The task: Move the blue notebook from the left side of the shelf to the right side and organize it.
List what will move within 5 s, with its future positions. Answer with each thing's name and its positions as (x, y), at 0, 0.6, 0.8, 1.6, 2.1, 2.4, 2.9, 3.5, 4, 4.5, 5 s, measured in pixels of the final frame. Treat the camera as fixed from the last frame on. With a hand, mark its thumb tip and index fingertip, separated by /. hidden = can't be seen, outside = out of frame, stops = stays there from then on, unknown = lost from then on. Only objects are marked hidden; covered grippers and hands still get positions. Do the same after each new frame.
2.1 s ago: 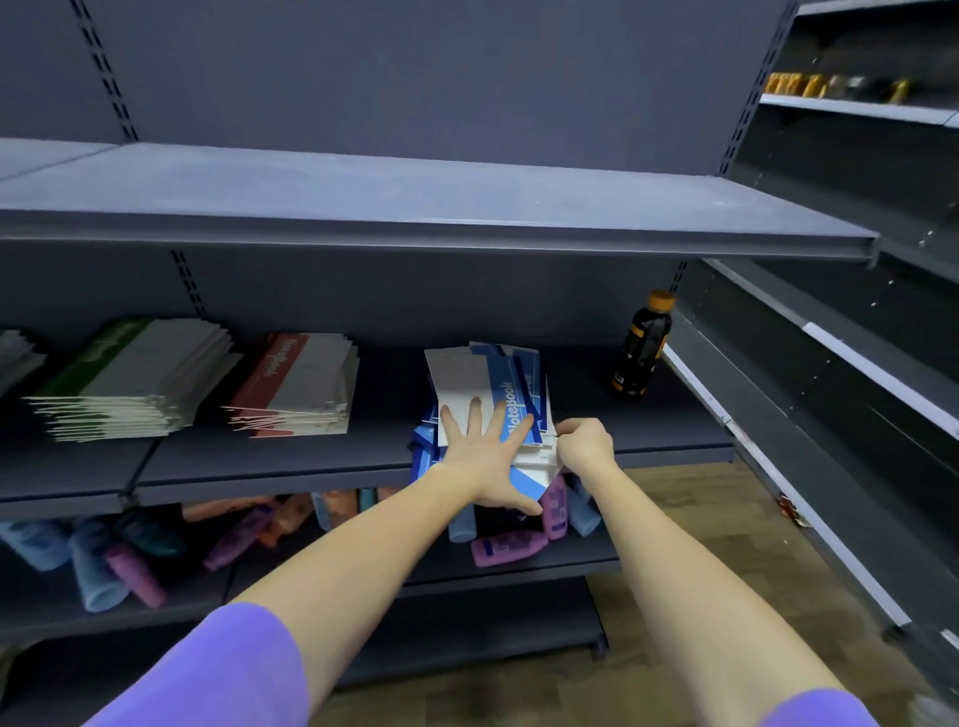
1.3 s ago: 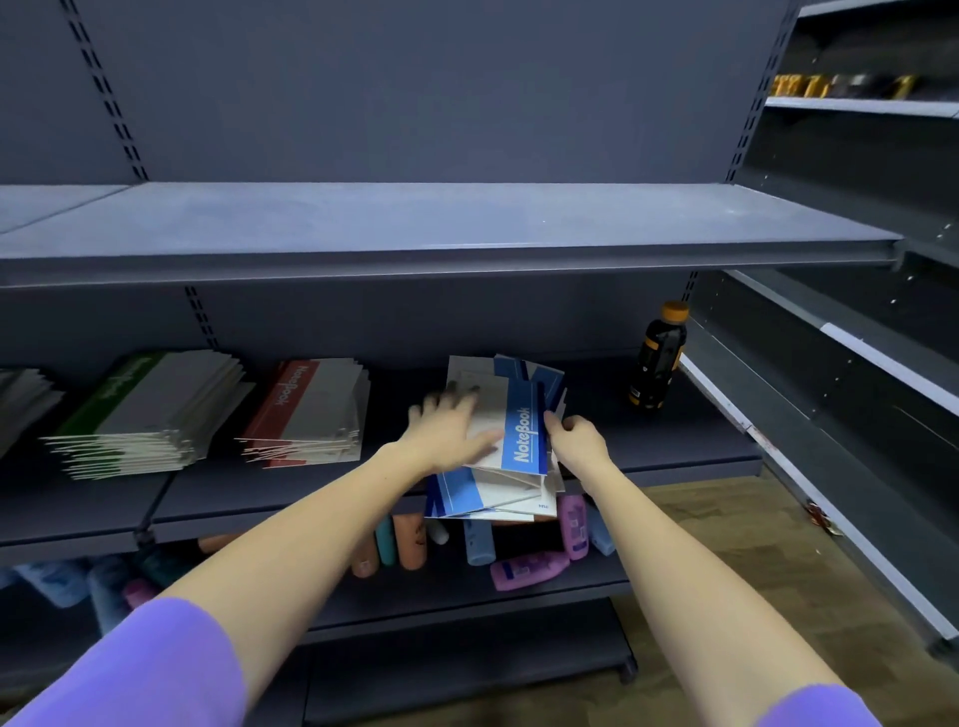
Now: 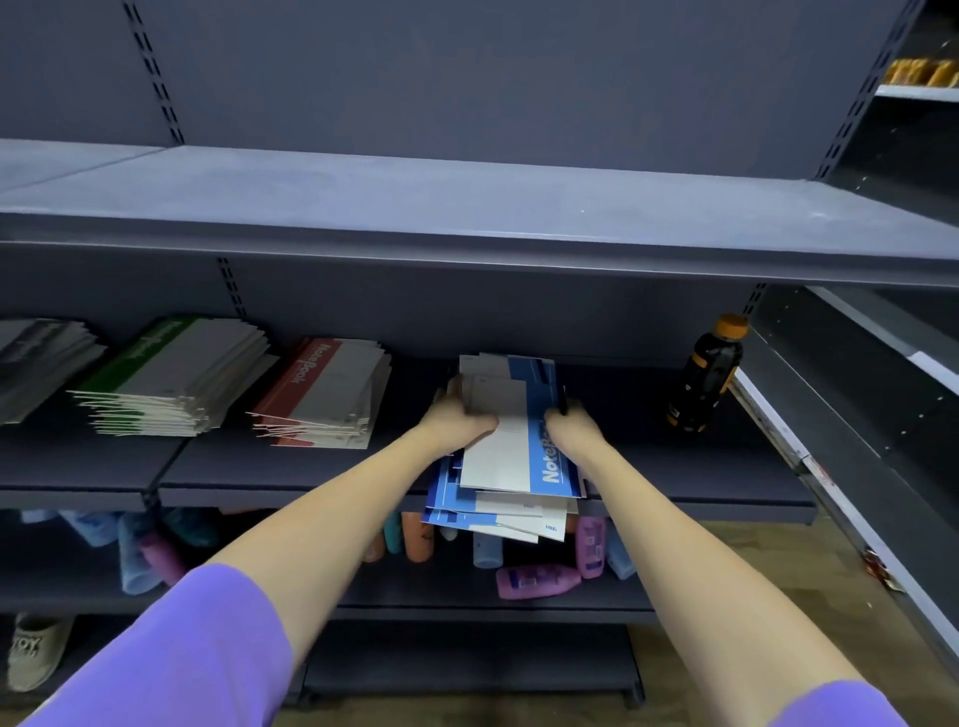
stack of blue notebooks: (503, 445) (501, 440) (504, 432) (508, 394) (511, 391) (506, 389) (504, 388) (503, 390) (507, 391) (513, 390) (516, 393)
left hand: (501, 423)/(466, 379) (471, 556)/(500, 437) (478, 532)/(502, 430) (509, 468)/(491, 375) (494, 462)/(478, 370) (492, 470)/(475, 370) (494, 456)/(460, 369) (500, 463)/(461, 373) (511, 437)/(485, 370) (525, 411)/(487, 357) (515, 413)/(497, 373)
right hand: (551, 412)/(558, 408) (506, 554)/(549, 442) (511, 539)/(550, 432) (519, 468)/(541, 381) (520, 463)/(549, 380) (513, 467)/(542, 377) (505, 457)/(548, 379) (503, 464)/(538, 398) (524, 419)/(541, 383) (537, 395)/(554, 375) (531, 403)/(549, 382)

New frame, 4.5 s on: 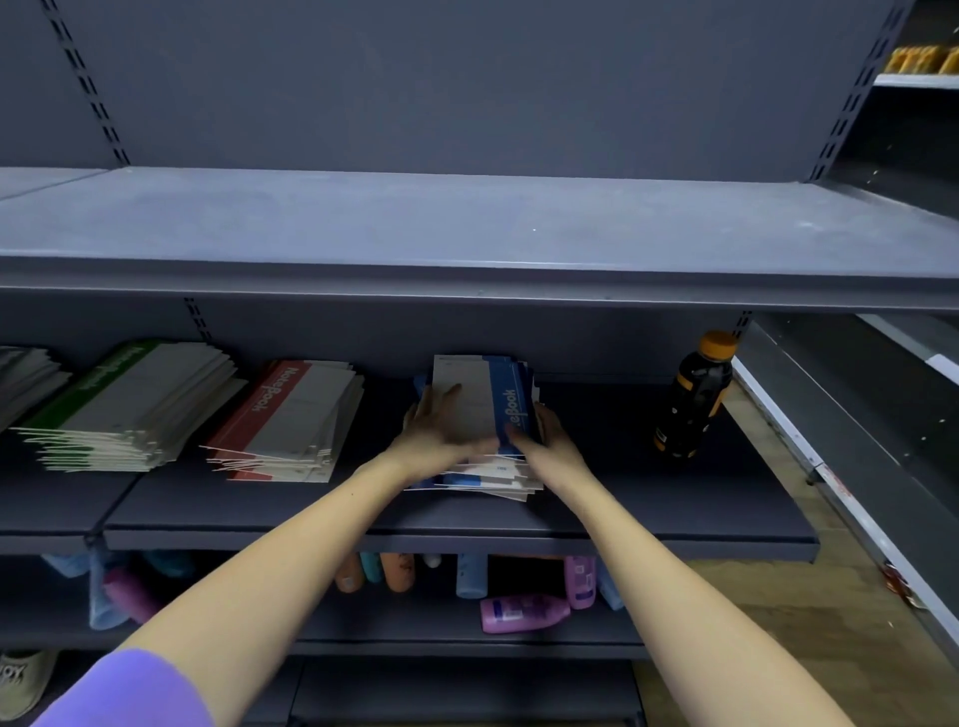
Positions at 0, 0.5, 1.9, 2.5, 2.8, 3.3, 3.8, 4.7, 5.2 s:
left hand: (493, 442)/(456, 381) (484, 443)/(468, 397) (468, 409)/(443, 376) (469, 407)/(448, 373) (463, 455)/(449, 398) (461, 482)/(452, 397) (455, 489)/(445, 408) (458, 463)/(436, 412) (469, 446)/(451, 402)
right hand: (506, 425)/(527, 400) (501, 431)/(524, 406) (498, 415)/(513, 403) (502, 414)/(523, 400) (465, 452)/(500, 410) (472, 485)/(497, 401) (484, 489)/(503, 417) (487, 465)/(507, 424) (496, 449)/(513, 413)

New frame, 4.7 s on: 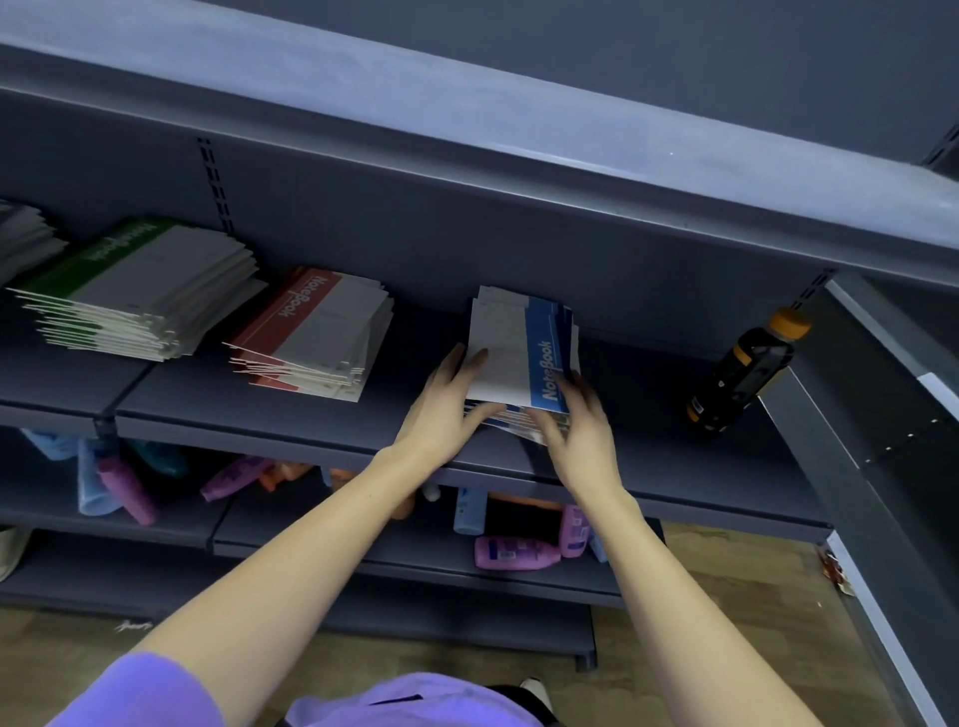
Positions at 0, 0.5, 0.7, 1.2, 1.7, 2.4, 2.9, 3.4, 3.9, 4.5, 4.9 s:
left hand: (502, 402)/(482, 346) (511, 386)/(497, 339) (509, 387)/(476, 332) (505, 417)/(466, 345) (509, 421)/(455, 354) (512, 411)/(463, 352) (515, 410)/(476, 354) (501, 401)/(477, 345) (503, 381)/(472, 339) (501, 399)/(471, 341) (496, 388)/(463, 345)
right hand: (531, 408)/(555, 370) (540, 394)/(560, 360) (535, 403)/(576, 359) (536, 423)/(582, 370) (532, 418)/(574, 390) (537, 412)/(565, 391) (539, 416)/(569, 389) (544, 406)/(577, 371) (556, 393)/(582, 368) (541, 402)/(580, 367) (544, 399)/(578, 374)

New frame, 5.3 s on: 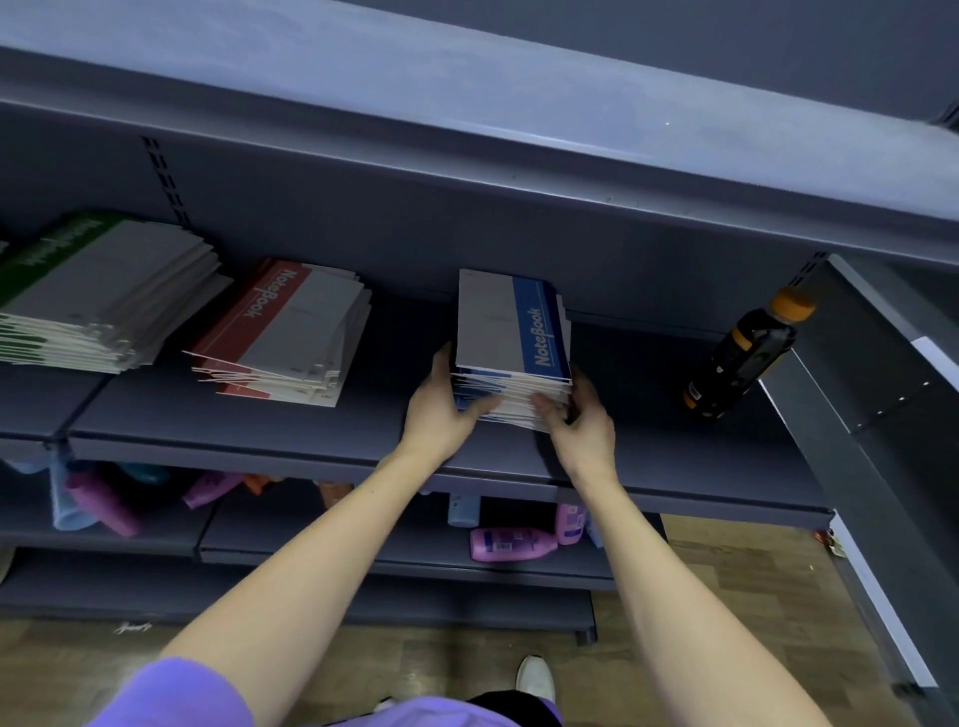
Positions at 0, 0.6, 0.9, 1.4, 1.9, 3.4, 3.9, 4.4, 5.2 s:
left hand: (497, 396)/(452, 343) (490, 402)/(455, 333) (493, 420)/(456, 336) (476, 407)/(457, 341) (473, 404)/(442, 350) unknown
right hand: (533, 395)/(564, 365) (518, 406)/(567, 360) (520, 421)/(567, 364) (541, 420)/(574, 367) (540, 406)/(569, 367) unknown

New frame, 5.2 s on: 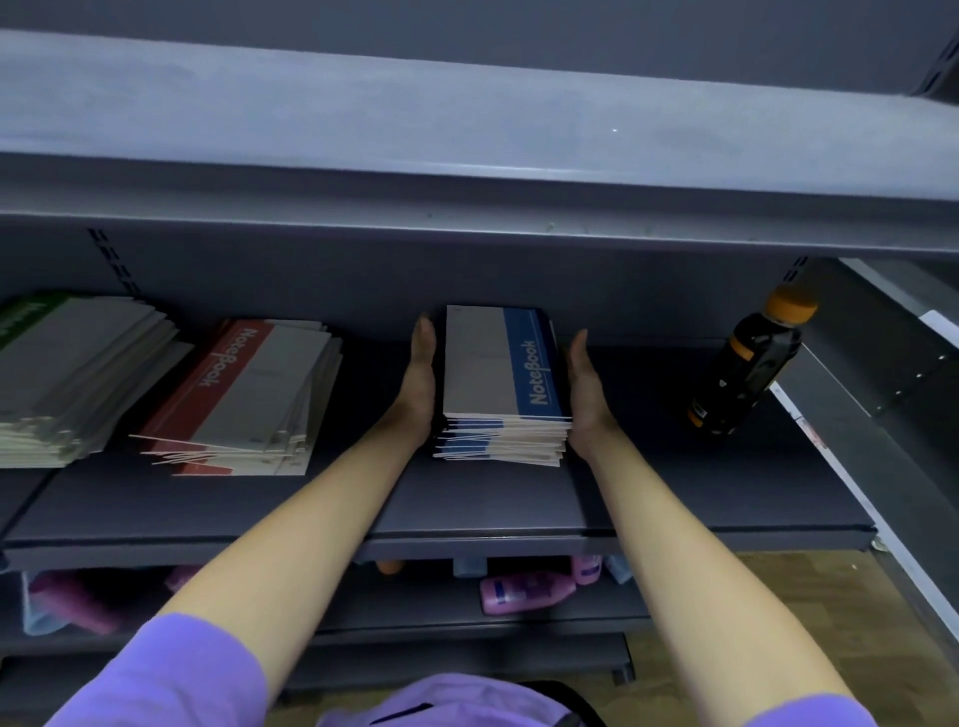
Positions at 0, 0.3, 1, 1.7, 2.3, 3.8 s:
few blue and white notebooks: hidden hidden (563, 365) (535, 374) (588, 385) (593, 395)
left hand: (428, 316)/(444, 321) (438, 316)/(463, 336) (448, 363)/(437, 336) (450, 391)/(461, 384) (453, 393)/(475, 377) (490, 404)/(491, 383)
right hand: (578, 326)/(548, 341) (562, 333)/(533, 350) (589, 371)/(608, 363) (573, 395)/(592, 385) (624, 421)/(626, 408) (635, 430)/(634, 417)

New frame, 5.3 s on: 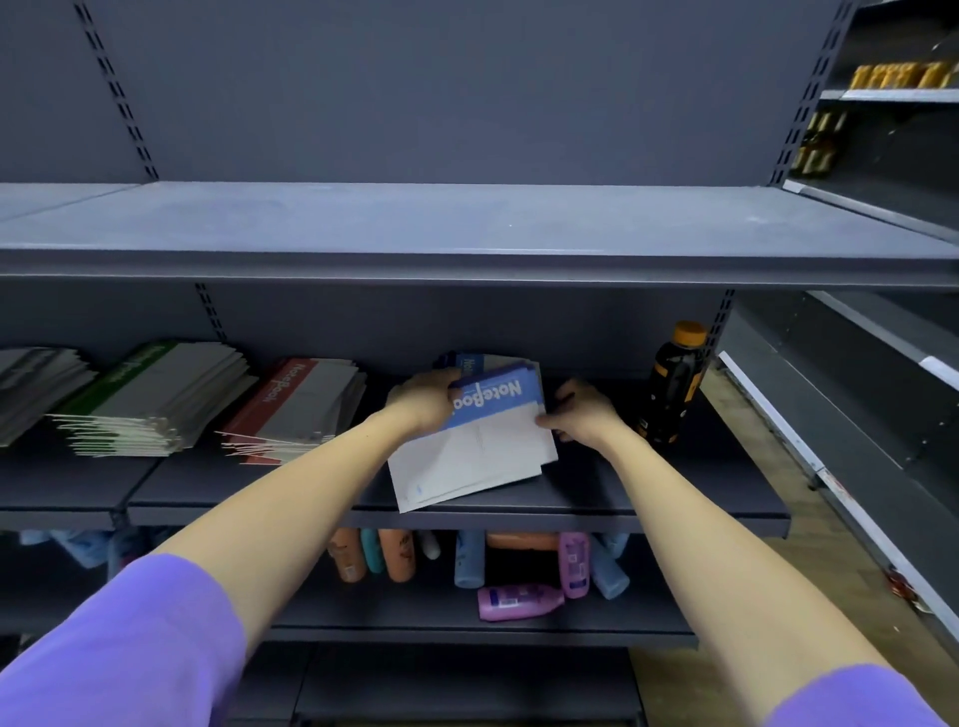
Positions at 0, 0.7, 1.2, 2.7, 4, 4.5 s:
stack of blue notebooks: (479, 369) (483, 421) (492, 412) (487, 401) stops
few blue and white notebooks: (474, 435) (492, 403) (498, 394) (489, 385) (485, 378) (482, 381)
left hand: (452, 386)/(456, 389) (474, 415)/(460, 384) (501, 470)/(503, 402) (479, 450)/(456, 376) (466, 406)/(444, 382) (459, 437)/(440, 379)
right hand: (538, 423)/(554, 407) (495, 426)/(531, 424) (517, 426)/(528, 408) (499, 425)/(518, 387) (507, 417)/(519, 390) (499, 438)/(515, 390)

